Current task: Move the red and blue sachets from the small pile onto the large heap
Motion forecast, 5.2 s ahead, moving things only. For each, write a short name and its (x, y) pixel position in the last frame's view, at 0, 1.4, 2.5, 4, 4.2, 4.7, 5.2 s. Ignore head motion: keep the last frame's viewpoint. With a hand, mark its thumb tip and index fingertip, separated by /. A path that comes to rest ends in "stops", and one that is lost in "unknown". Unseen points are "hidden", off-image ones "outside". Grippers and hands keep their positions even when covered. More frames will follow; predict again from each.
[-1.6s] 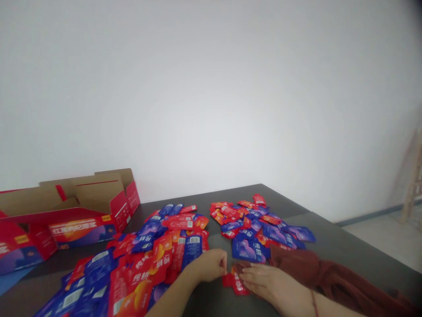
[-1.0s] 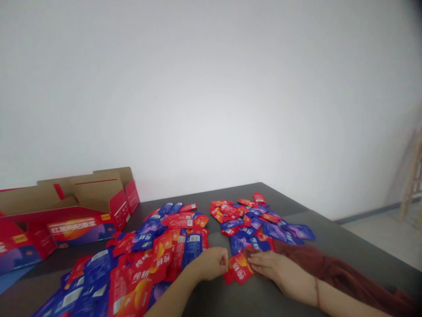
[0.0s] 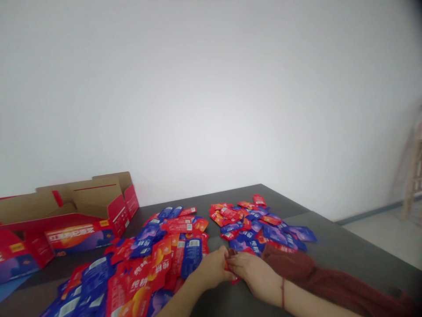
brown cloth: (323, 277) (327, 276) (324, 278) (324, 276) (327, 273) (332, 275) (331, 273)
red sachet: (236, 269) (244, 267) (236, 278) (240, 279) (247, 274) (250, 280) (250, 273)
left hand: (232, 281)/(228, 263) (230, 283)/(226, 264) (223, 269)/(232, 264) (227, 281)/(231, 264) (227, 280)/(233, 266) (241, 292)/(240, 275) (233, 279)/(239, 272)
right hand: (234, 275)/(222, 270) (260, 261)/(249, 257) (237, 280)/(226, 281) (245, 283)/(231, 278) (262, 275)/(246, 267) (252, 277)/(240, 271) unknown

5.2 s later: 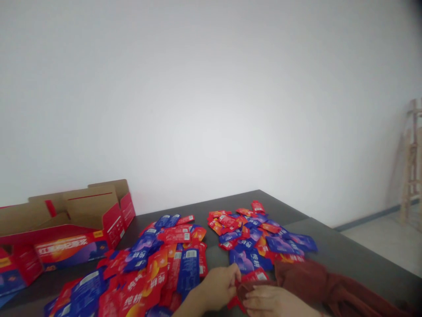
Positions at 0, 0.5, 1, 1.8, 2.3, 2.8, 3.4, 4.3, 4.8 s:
brown cloth: (334, 285) (333, 283) (334, 286) (333, 283) (332, 283) (335, 286) (341, 287) (345, 295) (337, 292)
red sachet: (251, 285) (249, 292) (247, 291) (255, 286) (239, 268) (214, 268) (185, 268) stops
blue sachet: (248, 258) (248, 258) (248, 258) (248, 258) (248, 258) (245, 260) (245, 280) (250, 291) (245, 291)
left hand: (233, 292)/(240, 284) (235, 294)/(240, 284) (234, 292)/(239, 283) (257, 306)/(248, 273) (225, 270)/(230, 266) unknown

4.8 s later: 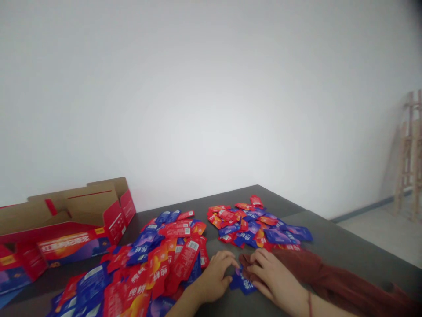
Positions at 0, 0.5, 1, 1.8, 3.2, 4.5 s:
blue sachet: (243, 278) (246, 277) (248, 276) (248, 271) (249, 275) (250, 271)
left hand: (229, 284)/(240, 270) (229, 280)/(238, 268) (228, 285)/(238, 271) (232, 287)/(238, 270) (231, 288)/(240, 270) (235, 266)/(230, 272)
right hand: (254, 282)/(246, 276) (245, 296)/(237, 291) (270, 279)/(262, 279) (249, 294)/(234, 286) (264, 277)/(250, 270) (255, 253)/(254, 254)

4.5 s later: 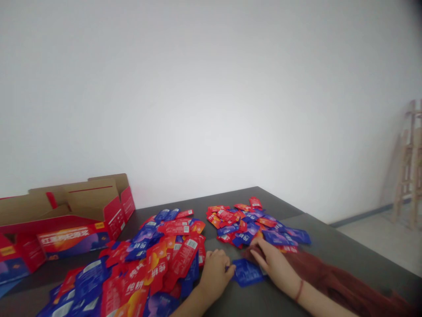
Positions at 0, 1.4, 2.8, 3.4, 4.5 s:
brown cloth: (332, 277) (326, 279) (330, 274) (329, 269) (332, 283)
blue sachet: (243, 240) (243, 240) (243, 240) (243, 240) (238, 268)
left hand: (232, 267)/(228, 272) (224, 279)/(237, 255) (225, 279)/(238, 255) (242, 284)/(248, 276) (187, 243)/(188, 245)
right hand: (253, 253)/(252, 255) (254, 296)/(235, 284) (262, 300)/(244, 293) (250, 243)/(246, 232) (231, 281)/(230, 279)

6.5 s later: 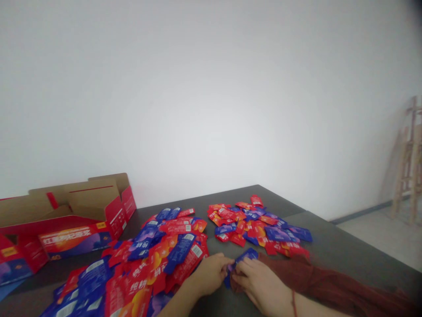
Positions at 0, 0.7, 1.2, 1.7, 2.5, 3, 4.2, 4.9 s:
brown cloth: (320, 282) (327, 277) (327, 276) (322, 280) (329, 279) (325, 282) (324, 273) (318, 280)
left hand: (223, 273)/(233, 276) (238, 281)/(235, 252) (235, 280)/(230, 244) (235, 279)/(232, 248) (232, 279)/(235, 253) (232, 278)/(236, 255) (224, 267)/(231, 262) (226, 261)/(234, 267)
right hand: (240, 286)/(235, 286) (249, 257)/(246, 261) (250, 257)/(245, 260) (246, 282)/(235, 280) (256, 290)/(247, 292) (244, 290)/(238, 293) (250, 265)/(243, 266) (239, 272)/(233, 274)

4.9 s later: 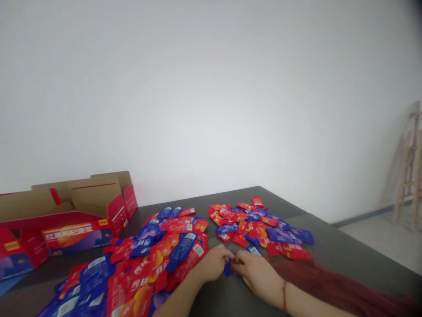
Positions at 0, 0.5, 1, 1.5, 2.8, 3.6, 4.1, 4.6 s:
brown cloth: (320, 283) (320, 276) (322, 280) (322, 277) (324, 275) (319, 277) (327, 278) (335, 282)
left hand: (227, 261)/(235, 267) (223, 260)/(235, 261) (239, 275)/(238, 258) (227, 268)/(236, 244) (237, 269)/(233, 241) (235, 272)/(233, 240) (235, 270)/(236, 242) (237, 272)/(240, 247)
right hand: (240, 273)/(234, 275) (252, 266)/(244, 271) (249, 262)/(243, 266) (250, 258)/(244, 261) (257, 257)/(251, 260) (243, 260)/(236, 266) (258, 253)/(253, 258) (261, 257)/(255, 263)

